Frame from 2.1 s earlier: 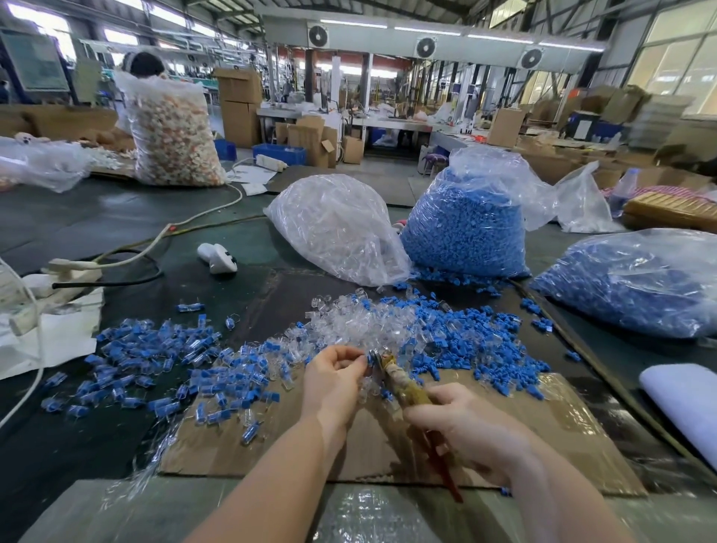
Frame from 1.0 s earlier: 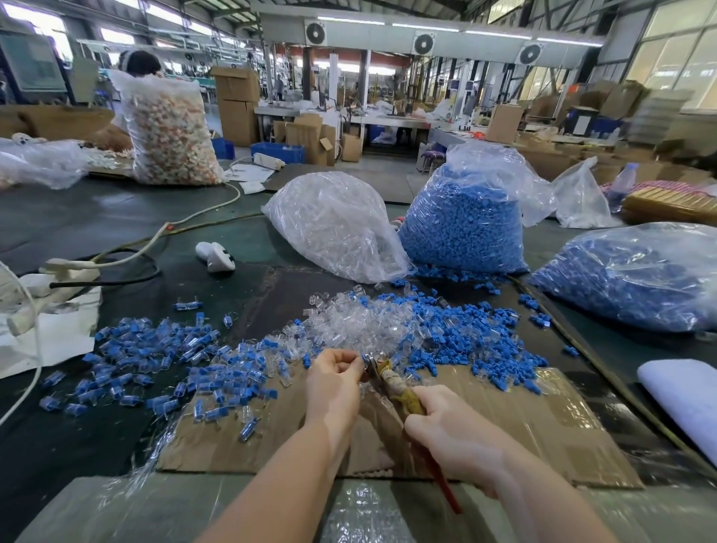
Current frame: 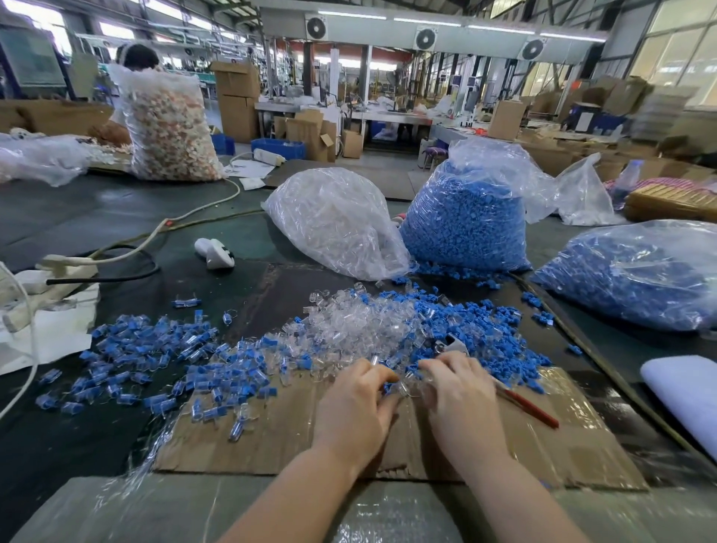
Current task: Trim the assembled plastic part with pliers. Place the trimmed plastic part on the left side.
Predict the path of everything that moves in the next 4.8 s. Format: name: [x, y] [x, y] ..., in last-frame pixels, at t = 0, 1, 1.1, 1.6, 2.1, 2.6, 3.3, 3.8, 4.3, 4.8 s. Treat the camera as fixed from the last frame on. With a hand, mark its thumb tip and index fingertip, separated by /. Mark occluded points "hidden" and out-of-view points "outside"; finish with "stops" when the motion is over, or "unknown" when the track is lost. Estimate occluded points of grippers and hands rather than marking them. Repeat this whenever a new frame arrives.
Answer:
pliers with red and yellow handles: [493, 385] [493, 385] [493, 385] [493, 385] [493, 385] [493, 385] [493, 385] [493, 385] [471, 382] [398, 395]
transparent plastic part: hidden [376, 385] [375, 383] [373, 383] [375, 386] [375, 386] [379, 389] [374, 385] [366, 374] [358, 367]
blue plastic part: hidden [387, 391] [389, 389] [395, 388] [385, 385] [382, 387] [385, 390] [379, 387] [370, 376] [363, 366]
left hand: [402, 386]/[401, 369] [378, 385]/[384, 380] [377, 383]/[385, 371] [378, 386]/[385, 377] [377, 388]/[385, 381] [376, 387]/[385, 381] [379, 387]/[387, 383] [374, 386]/[379, 380] [366, 377]/[369, 368] [358, 368]/[361, 363]
right hand: [426, 380]/[415, 357] [392, 394]/[391, 392] [395, 394]/[393, 391] [400, 394]/[395, 384] [392, 389]/[392, 392] [381, 396]/[386, 398] [379, 402]/[380, 383] [414, 381]/[430, 355] [457, 379]/[486, 364] [392, 384]/[416, 421]

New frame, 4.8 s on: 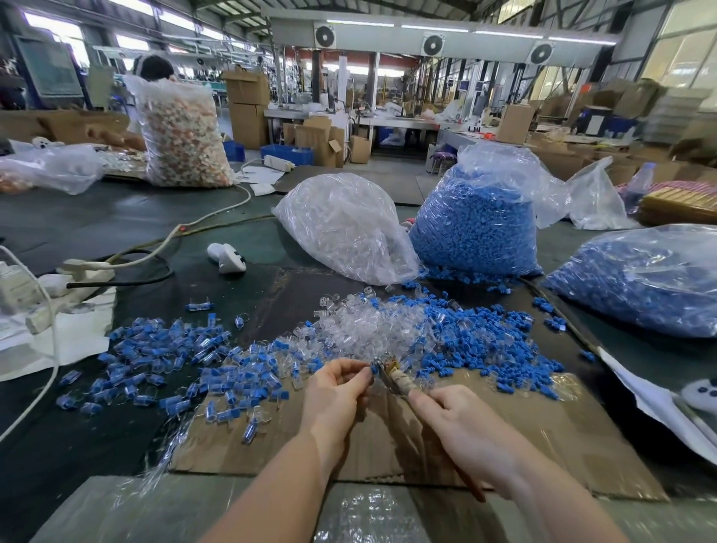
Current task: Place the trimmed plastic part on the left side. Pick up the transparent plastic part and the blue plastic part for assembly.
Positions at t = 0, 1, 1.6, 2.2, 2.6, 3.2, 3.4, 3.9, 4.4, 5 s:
pliers with red and yellow handles: [412, 397] [419, 409] [412, 405] [467, 378] [476, 377] [491, 391] stops
left hand: [369, 372]/[372, 367] [364, 369]/[366, 362] [360, 368]/[364, 361] [361, 371]/[364, 362] [366, 372]/[372, 362] [305, 354]/[310, 342] [362, 370]/[366, 355] [384, 381]/[392, 363] [384, 383]/[397, 378] [390, 387]/[398, 372]
right hand: [404, 388]/[428, 425] [412, 412]/[411, 420] [400, 427]/[394, 402] [443, 379]/[469, 355] [450, 377]/[477, 348] [417, 399]/[412, 393] [417, 392]/[414, 393] [430, 397]/[421, 385] [413, 400]/[409, 394] [416, 398]/[412, 393]

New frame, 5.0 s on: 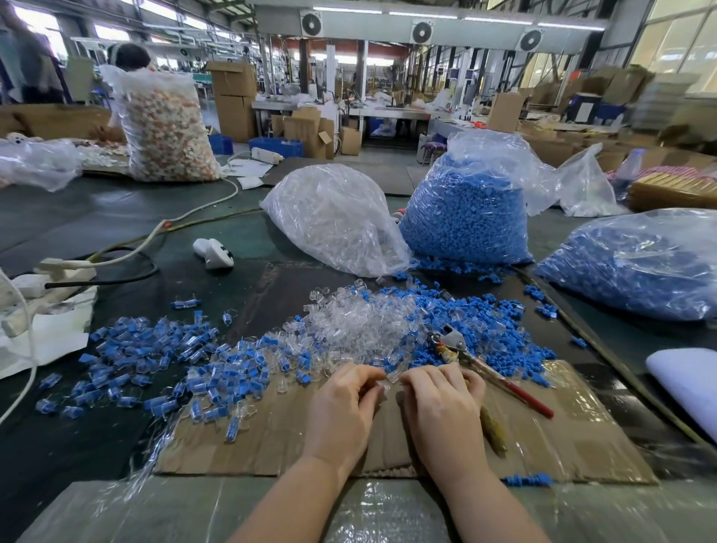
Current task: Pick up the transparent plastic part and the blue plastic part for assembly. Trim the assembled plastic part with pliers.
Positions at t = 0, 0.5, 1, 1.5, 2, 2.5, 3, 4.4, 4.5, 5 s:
pliers with red and yellow handles: [485, 383] [485, 383] [485, 383] [485, 383] [485, 383] [485, 383] [485, 383] [428, 379] [417, 386] [421, 400]
transparent plastic part: [382, 384] [382, 383] [388, 392] [385, 388] [384, 388] [386, 386] [386, 388] [369, 354] [368, 350] [363, 346]
blue plastic part: [396, 384] [394, 383] [396, 391] [390, 389] [389, 389] [392, 389] [391, 390] [373, 354] [371, 350] [366, 346]
left hand: [381, 381]/[390, 365] [380, 384]/[387, 381] [390, 393]/[395, 388] [382, 385]/[391, 381] [383, 385]/[390, 381] [388, 390]/[392, 381] [387, 389]/[390, 383] [370, 358]/[371, 354] [366, 354]/[369, 352] [360, 348]/[362, 345]
right hand: [408, 391]/[404, 387] [401, 389]/[397, 386] [398, 396]/[405, 405] [383, 403]/[385, 384] [380, 397]/[386, 385] [386, 391]/[387, 386] [388, 396]/[386, 384] [417, 370]/[428, 399] [407, 377]/[423, 407] [419, 417]/[396, 408]

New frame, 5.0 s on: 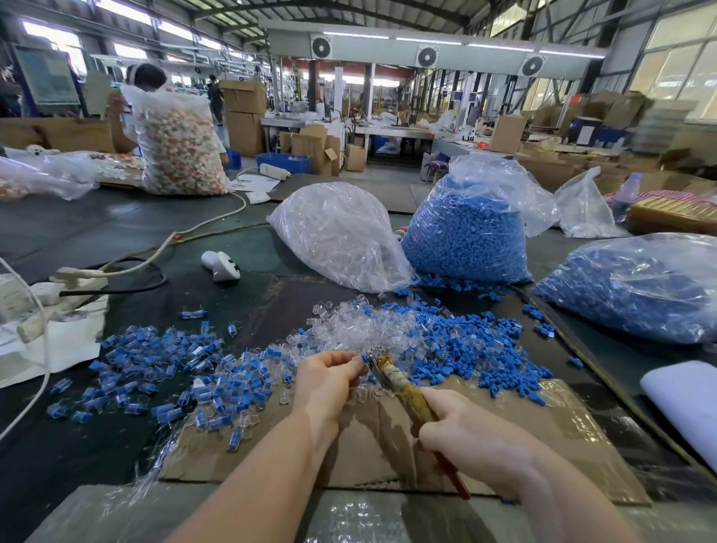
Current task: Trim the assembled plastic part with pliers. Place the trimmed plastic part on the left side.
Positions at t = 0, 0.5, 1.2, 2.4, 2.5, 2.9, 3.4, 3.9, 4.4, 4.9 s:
pliers with red and yellow handles: [417, 408] [420, 407] [412, 412] [468, 388] [481, 412] stops
left hand: [361, 360]/[364, 358] [362, 360]/[365, 358] [362, 370]/[365, 366] [344, 369]/[349, 353] [363, 379]/[368, 361] [375, 388]/[379, 376] [371, 390]/[375, 370] [372, 393]/[374, 376] [369, 390]/[360, 362] [367, 388]/[366, 369]
right hand: [417, 430]/[395, 421] [418, 431]/[390, 418] [414, 425]/[404, 432] [443, 384]/[462, 354] [446, 378]/[439, 358] [441, 375]/[424, 369] [410, 384]/[396, 371] [404, 397]/[392, 380] [405, 407]/[398, 385] [407, 400]/[400, 380]

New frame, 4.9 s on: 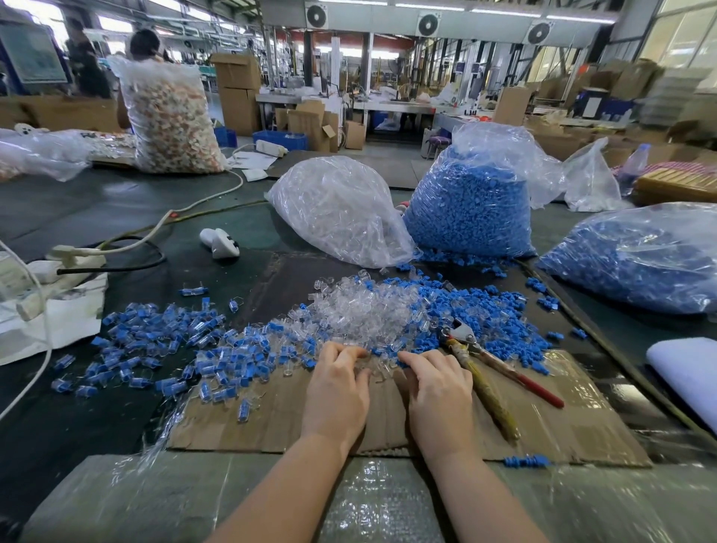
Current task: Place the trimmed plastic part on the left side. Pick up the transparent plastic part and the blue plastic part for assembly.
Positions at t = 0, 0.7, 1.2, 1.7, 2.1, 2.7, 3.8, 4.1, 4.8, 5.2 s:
pliers with red and yellow handles: [486, 374] [486, 374] [486, 374] [486, 374] [486, 374] [486, 374] [478, 360] [476, 359] [405, 372] [399, 380]
transparent plastic part: hidden [371, 363] [370, 364] [376, 372] [376, 368] [378, 369] [373, 360] [372, 353] [362, 343] [356, 341]
blue plastic part: hidden [396, 365] [383, 367] [383, 373] [382, 368] [384, 369] [378, 361] [374, 355] [366, 340] [360, 340]
left hand: [368, 360]/[367, 341] [367, 361]/[377, 359] [369, 364]/[375, 357] [376, 370]/[385, 369] [375, 366]/[385, 364] [377, 371]/[390, 367] [374, 361]/[376, 355] [373, 349]/[372, 345] [363, 344]/[364, 341] [356, 342]/[357, 340]
right hand: [409, 371]/[401, 352] [401, 367]/[401, 371] [387, 377]/[392, 381] [383, 383]/[392, 390] [383, 377]/[389, 382] [384, 379]/[391, 384] [447, 351]/[484, 328] [461, 359]/[494, 349] [390, 357]/[401, 387] [402, 391]/[398, 388]

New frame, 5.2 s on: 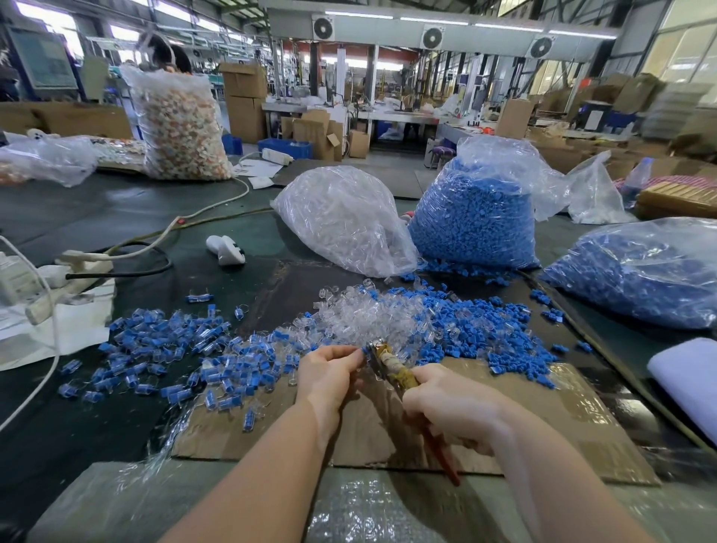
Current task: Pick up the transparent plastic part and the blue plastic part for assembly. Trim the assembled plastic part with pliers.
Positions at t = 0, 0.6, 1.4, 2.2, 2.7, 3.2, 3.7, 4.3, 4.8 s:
pliers with red and yellow handles: [410, 394] [408, 392] [407, 393] [484, 378] [483, 376] [498, 388] stops
transparent plastic part: [362, 352] [361, 352] [363, 355] [319, 348] hidden hidden hidden hidden hidden
blue plastic part: [366, 350] [364, 351] [366, 354] [324, 346] hidden hidden hidden hidden hidden
left hand: [362, 353]/[363, 351] [359, 354]/[361, 352] [361, 357]/[365, 356] [322, 353]/[321, 335] [333, 360]/[318, 325] [428, 403]/[436, 375] [396, 377]/[396, 373] [389, 376]/[392, 359] [382, 372]/[383, 348]
right hand: [409, 404]/[404, 400] [405, 400]/[398, 398] [404, 394]/[403, 399] [471, 378]/[495, 345] [465, 371]/[487, 349] [427, 366]/[418, 344] [430, 365]/[417, 356] [430, 360]/[419, 361] [424, 363]/[419, 363]

